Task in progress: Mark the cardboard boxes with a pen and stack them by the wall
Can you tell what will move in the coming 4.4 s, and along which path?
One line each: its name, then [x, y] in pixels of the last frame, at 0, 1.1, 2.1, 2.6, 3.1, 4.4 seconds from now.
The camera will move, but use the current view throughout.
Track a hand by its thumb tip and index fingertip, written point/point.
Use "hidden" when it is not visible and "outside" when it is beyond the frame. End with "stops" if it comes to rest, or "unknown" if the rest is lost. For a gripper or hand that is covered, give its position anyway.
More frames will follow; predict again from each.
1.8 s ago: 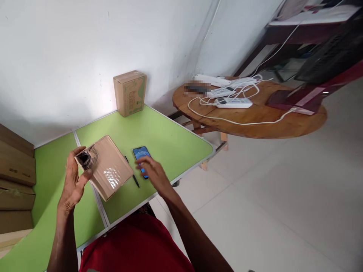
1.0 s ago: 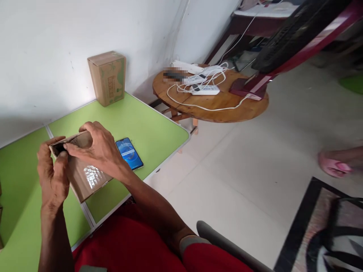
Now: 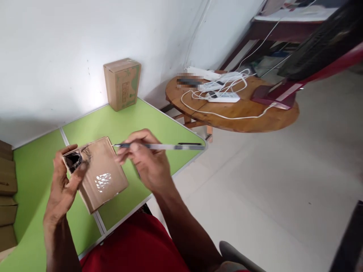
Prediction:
flat taped cardboard box with a corner hole: [99, 174] [97, 175] [86, 177] [82, 175] [85, 174] hidden
black and clear pen: [159, 147] [112, 157] [113, 140] [112, 155] [117, 166] [117, 166]
smartphone: [142, 160] [142, 160] [142, 160] [142, 160] [138, 159] [96, 179]
left hand: [87, 160]/[78, 150] [90, 168]/[78, 149] [79, 173]/[65, 157] [76, 170]/[64, 158] [80, 170]/[65, 157] unknown
right hand: [127, 145]/[126, 146] [75, 173]/[83, 171] [117, 154]/[119, 156] [116, 163]/[119, 161] [131, 169]/[138, 159] [106, 186]/[100, 166]

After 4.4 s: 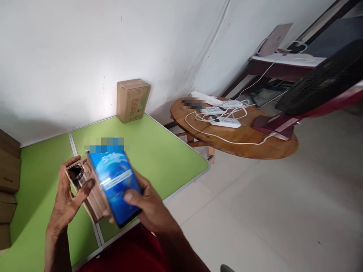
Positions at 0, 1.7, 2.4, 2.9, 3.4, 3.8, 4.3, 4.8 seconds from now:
flat taped cardboard box with a corner hole: hidden [110, 150] [142, 107] [143, 113] stops
long cardboard box with a white label: [5, 237] [5, 237] [5, 237] [5, 237] [5, 237] outside [51, 236] [83, 188]
smartphone: [116, 184] [148, 181] stops
right hand: [123, 192]/[112, 172] [117, 166]/[111, 134] [146, 118]/[147, 108] [139, 133]/[142, 131] [29, 243]/[34, 233] outside/[11, 217] [82, 196]/[71, 186] [84, 189]/[83, 181]

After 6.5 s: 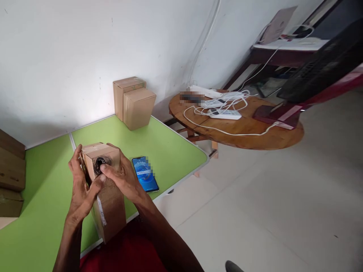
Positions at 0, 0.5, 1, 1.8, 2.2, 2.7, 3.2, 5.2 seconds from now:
long cardboard box with a white label: [105, 190] [90, 192] [88, 191] [93, 199] [95, 201] [94, 198] [86, 196] [71, 207]
black and clear pen: [118, 170] [118, 170] [118, 170] [113, 168] [106, 175] [123, 155] [112, 152] hidden
smartphone: [145, 175] [145, 175] [145, 175] [145, 175] [145, 175] [145, 175] [145, 175] [89, 195]
left hand: [100, 174]/[80, 147] [82, 170]/[68, 150] [88, 180]/[59, 153] [89, 190]/[55, 161] [91, 194]/[57, 162] [92, 193]/[57, 162] [89, 187]/[55, 160] [67, 189]/[46, 168]
right hand: [97, 166]/[100, 146] [76, 175]/[86, 145] [91, 161]/[90, 150] [92, 173]/[93, 173] [75, 186]/[81, 184] [91, 162]/[99, 165] [114, 163]/[116, 163] [93, 213]/[84, 188]

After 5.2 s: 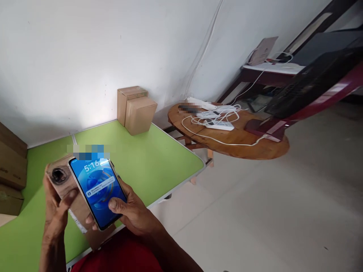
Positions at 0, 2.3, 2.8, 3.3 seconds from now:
long cardboard box with a white label: [77, 202] [148, 116] [147, 118] [149, 120]
right hand: [107, 203]/[93, 184] [143, 137]/[150, 132] [141, 137]/[149, 134] [93, 174]/[97, 167]

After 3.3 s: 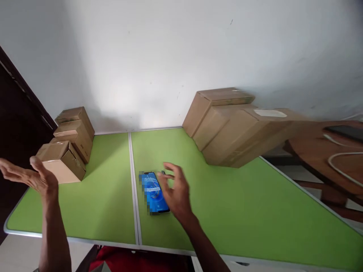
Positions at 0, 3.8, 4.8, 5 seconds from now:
wide cardboard box with a torn edge: [62, 161] [261, 175] [140, 196] [130, 196]
right hand: [160, 173]/[163, 166] [208, 199]/[220, 196] outside/[118, 260] outside

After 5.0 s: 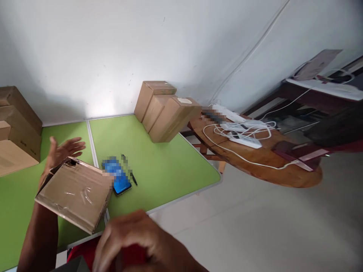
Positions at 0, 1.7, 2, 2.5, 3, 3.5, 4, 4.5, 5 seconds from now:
wide cardboard box with a torn edge: [75, 193] [98, 197] [99, 197] [99, 200] [100, 201] [99, 201] [97, 199] [96, 199] [89, 198]
black and clear pen: [130, 172] [130, 172] [128, 163] [149, 173] [141, 172] [155, 168] [136, 153] [135, 162] [135, 162]
left hand: [53, 135]/[81, 143] [94, 170]/[84, 165] [93, 171]/[87, 166] [85, 168]/[89, 169] [87, 170]/[90, 171] [86, 169]/[88, 170] [84, 170]/[86, 168] [80, 168]/[82, 166] [68, 169]/[74, 165]
right hand: outside [132, 162]/[131, 162] [133, 173]/[133, 174] [121, 174]/[117, 170] [106, 176]/[104, 175] [118, 178]/[121, 184] [137, 165]/[137, 165] [116, 186]/[122, 174] [119, 189]/[127, 176]

